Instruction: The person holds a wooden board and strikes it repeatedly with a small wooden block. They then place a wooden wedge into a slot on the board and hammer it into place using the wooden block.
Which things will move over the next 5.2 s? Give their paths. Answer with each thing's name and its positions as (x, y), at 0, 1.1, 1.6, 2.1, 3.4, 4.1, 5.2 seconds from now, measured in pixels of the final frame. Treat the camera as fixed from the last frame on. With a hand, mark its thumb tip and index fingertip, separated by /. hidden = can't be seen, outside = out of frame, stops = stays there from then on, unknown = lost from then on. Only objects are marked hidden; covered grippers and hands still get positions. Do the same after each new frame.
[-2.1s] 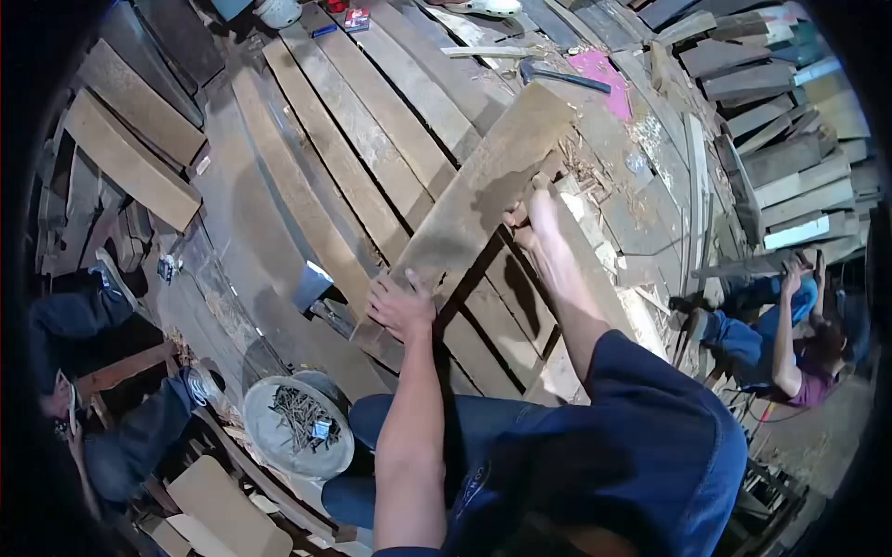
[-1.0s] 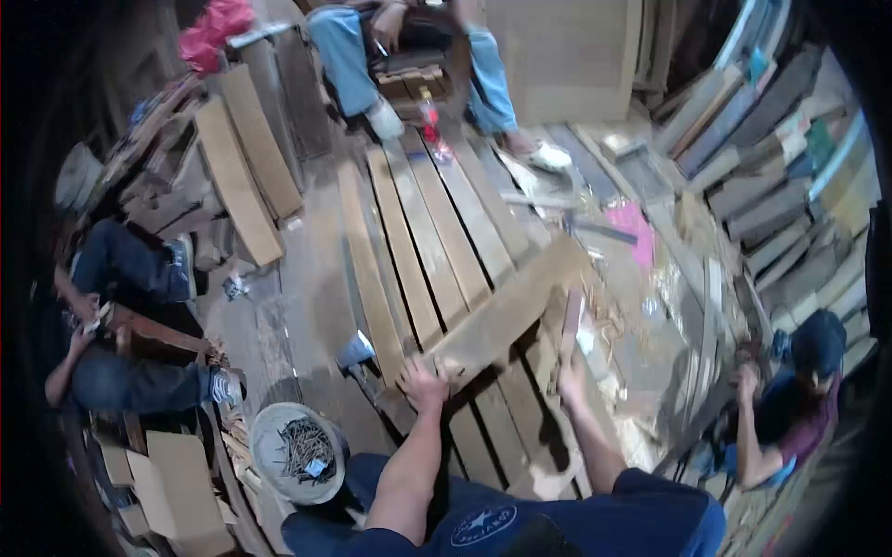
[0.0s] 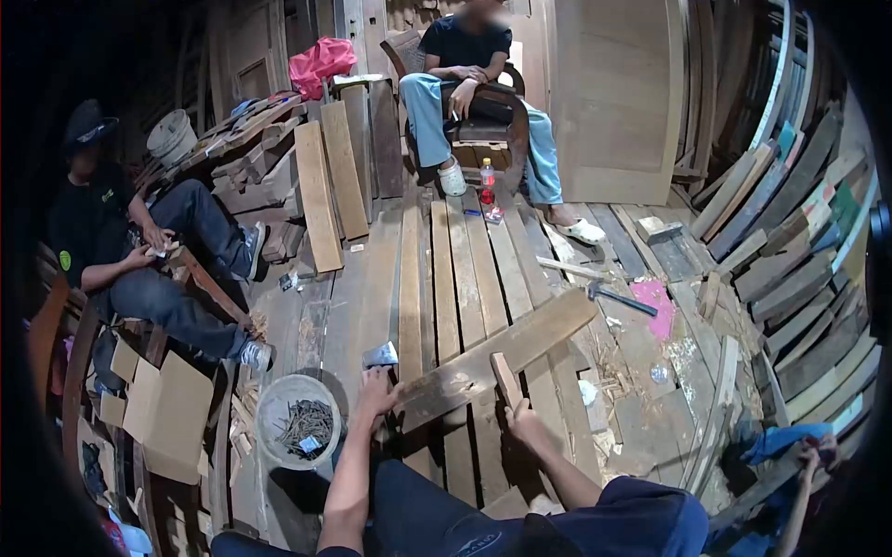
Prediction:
long wooden board with a knot hole: (491, 359) (500, 356) (491, 360) (483, 366) (475, 373) (478, 370) (496, 364)
small narrow wooden block: (507, 383) (507, 383) (506, 384) (524, 375) (551, 357) (568, 360) (537, 377)
left hand: (405, 387)/(388, 368) (449, 417)/(424, 369) (446, 420)/(424, 374) (431, 424)/(414, 376) (421, 421)/(402, 377) (429, 413)/(412, 367) (438, 408)/(424, 364)
right hand: (506, 409)/(524, 407) (506, 410)/(523, 408) (503, 409)/(521, 407) (521, 403)/(536, 405) (546, 376)/(557, 365) (566, 386)/(579, 370) (548, 399)/(560, 378)

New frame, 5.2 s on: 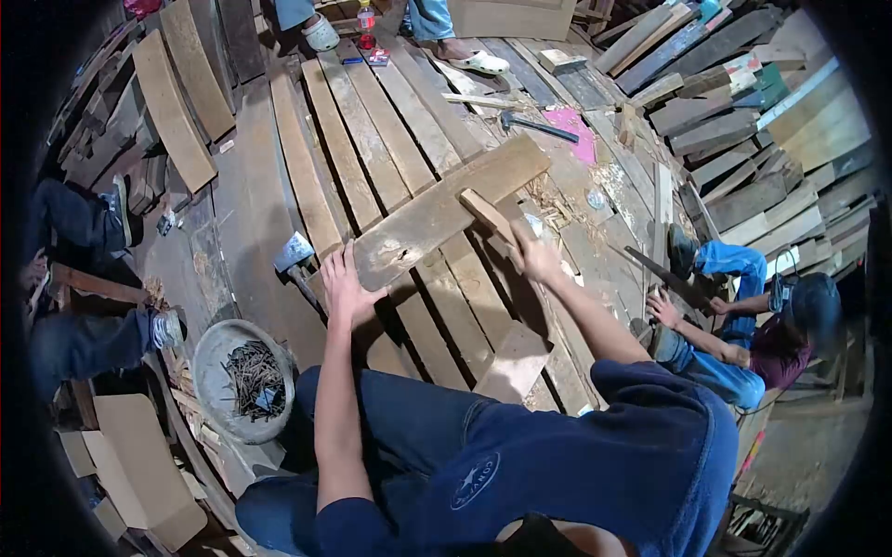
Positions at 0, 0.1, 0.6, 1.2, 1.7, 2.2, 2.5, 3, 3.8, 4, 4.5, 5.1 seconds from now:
long wooden board with a knot hole: (438, 213) (436, 214) (438, 213) (435, 216) (431, 226) stops
small narrow wooden block: (489, 217) (521, 190) (529, 176) (510, 204) (497, 223) (505, 224) (502, 229) (538, 197) (526, 214) (533, 205) (504, 228) (493, 225)
left hand: (385, 289)/(350, 240) (385, 289)/(350, 239) (385, 291)/(350, 242) (385, 292)/(350, 244) (380, 304)/(345, 257) stops
right hand: (510, 239)/(517, 212) (527, 216)/(537, 197) (526, 200)/(539, 191) (512, 235)/(522, 224) (509, 257)/(517, 228) (524, 255)/(530, 228) (519, 260)/(526, 232) (539, 227)/(552, 211) (541, 245)/(547, 219) (534, 237)/(549, 214) (522, 260)/(528, 235) (506, 259)/(515, 241)

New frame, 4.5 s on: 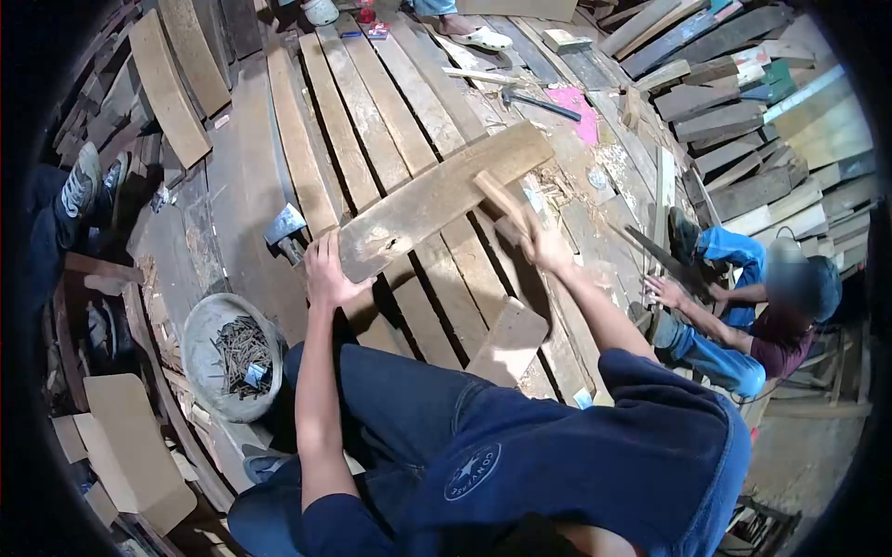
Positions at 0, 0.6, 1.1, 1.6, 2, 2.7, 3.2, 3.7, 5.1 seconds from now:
long wooden board with a knot hole: (432, 199) (430, 200) (422, 203) (423, 204) (422, 204) (424, 204) (428, 201) (424, 205) (414, 209)
small narrow wooden block: (502, 201) (490, 197) (485, 201) (513, 175) (516, 173) (538, 156) (525, 153) (459, 189) (423, 208)
right hand: (520, 234)/(527, 209) (503, 231)/(513, 214) (492, 223)/(512, 215) (509, 196)/(525, 195) (512, 192)/(523, 195) (535, 171)/(550, 179) (519, 167)/(532, 172) (471, 209)/(488, 199) (430, 233)/(452, 224)

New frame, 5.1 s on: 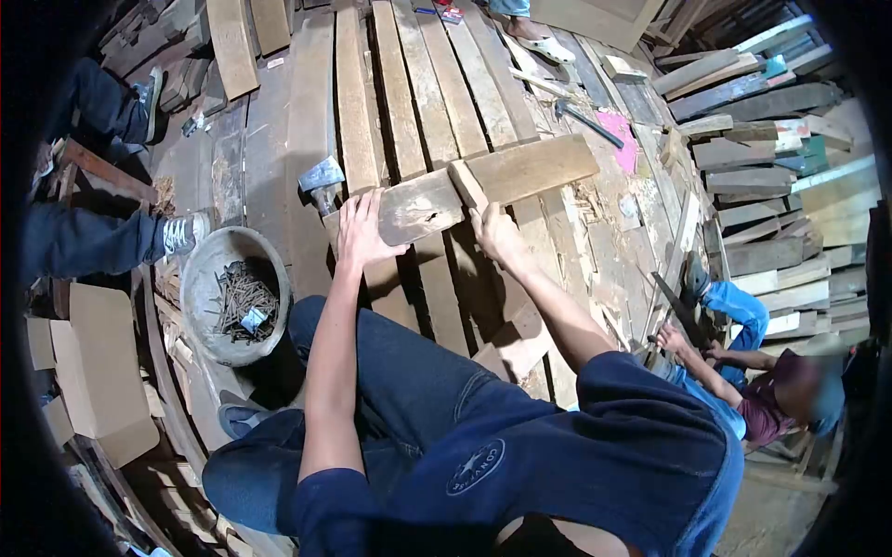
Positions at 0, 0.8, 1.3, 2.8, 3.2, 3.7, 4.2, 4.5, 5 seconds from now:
small narrow wooden block: (470, 191) (505, 172) (484, 204) (553, 188) (548, 191) (539, 197) (499, 220) (507, 210) (482, 225)
right hand: (471, 216)/(493, 213) (496, 194)/(517, 196) (489, 226)/(508, 226) (542, 206)/(554, 220) (540, 209)/(553, 220) (533, 219)/(547, 227) (507, 247)/(523, 246) (506, 238)/(522, 238) (493, 250)/(499, 250)

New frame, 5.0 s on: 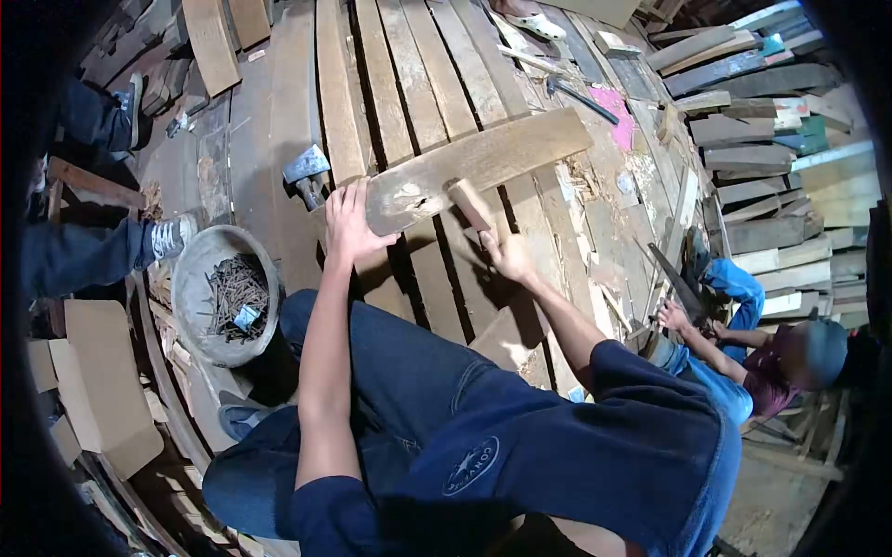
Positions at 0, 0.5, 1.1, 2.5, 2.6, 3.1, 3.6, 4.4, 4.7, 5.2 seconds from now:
long wooden board with a knot hole: (454, 171) (454, 172) (454, 170) (443, 178) (442, 179) (437, 182) (454, 173) (463, 165) (462, 167) (470, 166)
small narrow wooden block: (474, 207) (528, 174) (485, 200) (489, 178) (490, 178) (490, 177) (491, 202) (463, 217) (492, 202) (470, 212)
left hand: (390, 234)/(365, 177) (392, 236)/(365, 177) (391, 233)/(365, 176) (393, 246)/(350, 183) (389, 249)/(335, 183) (359, 258)/(314, 203) (386, 238)/(340, 186) (391, 238)/(349, 183) stops
right hand: (486, 233)/(492, 232) (522, 195)/(527, 200) (498, 221)/(515, 217) (484, 201)/(500, 208) (485, 201)/(500, 208) (482, 202)/(500, 209) (493, 235)/(512, 207) (475, 255)/(469, 217) (494, 238)/(497, 199) (486, 242)/(481, 208)

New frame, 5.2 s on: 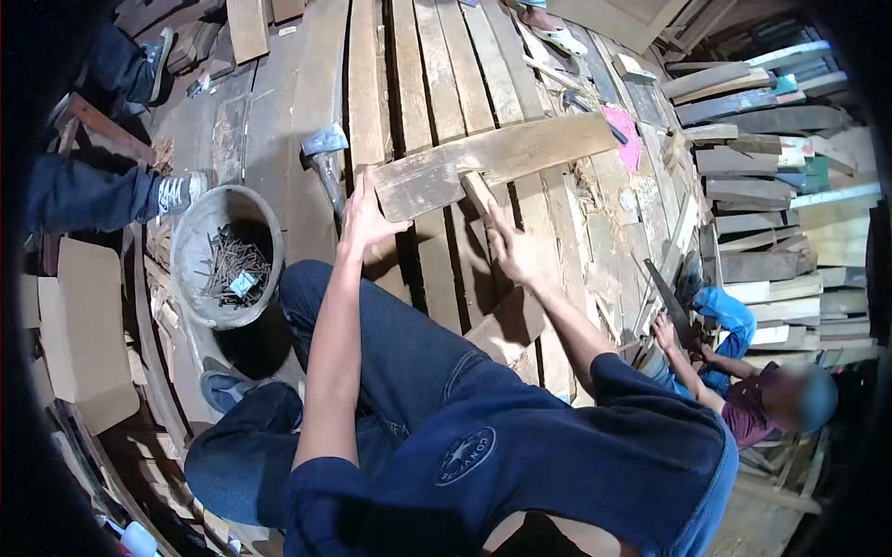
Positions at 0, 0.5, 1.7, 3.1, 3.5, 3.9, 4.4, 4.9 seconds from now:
long wooden board with a knot hole: (488, 159) (488, 158) (519, 152) (507, 152) (506, 149) (507, 149) (504, 145) (499, 148)
small narrow wooden block: (484, 202) (536, 181) (519, 192) (529, 169) (512, 174) (509, 170) (498, 187) (527, 158)
left hand: (405, 221)/(370, 164) (403, 222)/(367, 164) (434, 197)/(428, 125) (427, 191)/(420, 134) (430, 194)/(417, 135) (428, 197)/(416, 137) (431, 205)/(413, 147) (432, 204)/(413, 147)
right hand: (495, 232)/(494, 199) (536, 208)/(543, 182) (527, 225)/(531, 192) (524, 200)/(541, 165) (513, 205)/(524, 166) (511, 204)/(517, 165) (512, 224)/(511, 184) (528, 187)/(535, 154)

